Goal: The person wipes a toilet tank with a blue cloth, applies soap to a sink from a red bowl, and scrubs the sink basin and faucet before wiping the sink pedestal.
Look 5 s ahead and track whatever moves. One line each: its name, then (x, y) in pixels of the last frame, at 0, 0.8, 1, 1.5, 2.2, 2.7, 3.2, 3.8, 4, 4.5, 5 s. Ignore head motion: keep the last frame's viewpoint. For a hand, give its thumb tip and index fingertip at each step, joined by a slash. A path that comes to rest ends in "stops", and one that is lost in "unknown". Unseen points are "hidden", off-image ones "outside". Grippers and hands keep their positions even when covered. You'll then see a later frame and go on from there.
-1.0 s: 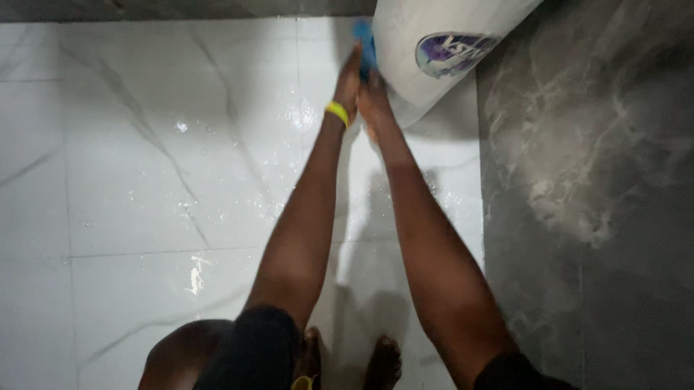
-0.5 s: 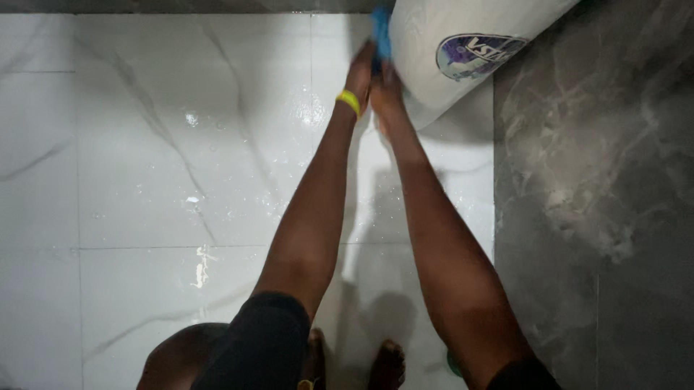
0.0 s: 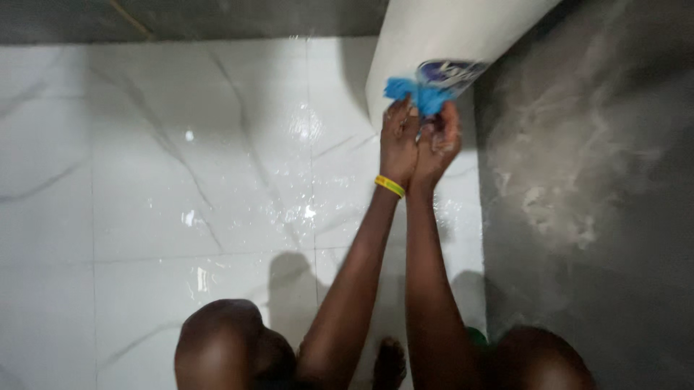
blue cloth: (419, 94) (490, 58) (507, 47) (504, 38) hidden hidden hidden hidden hidden hidden hidden
left hand: (420, 115)/(416, 96) (492, 109)/(482, 67) (507, 85)/(504, 54) (484, 64)/(470, 35) unknown
right hand: (426, 117)/(445, 102) (496, 63)/(501, 40) (487, 58)/(482, 36) (488, 54)/(508, 48) unknown

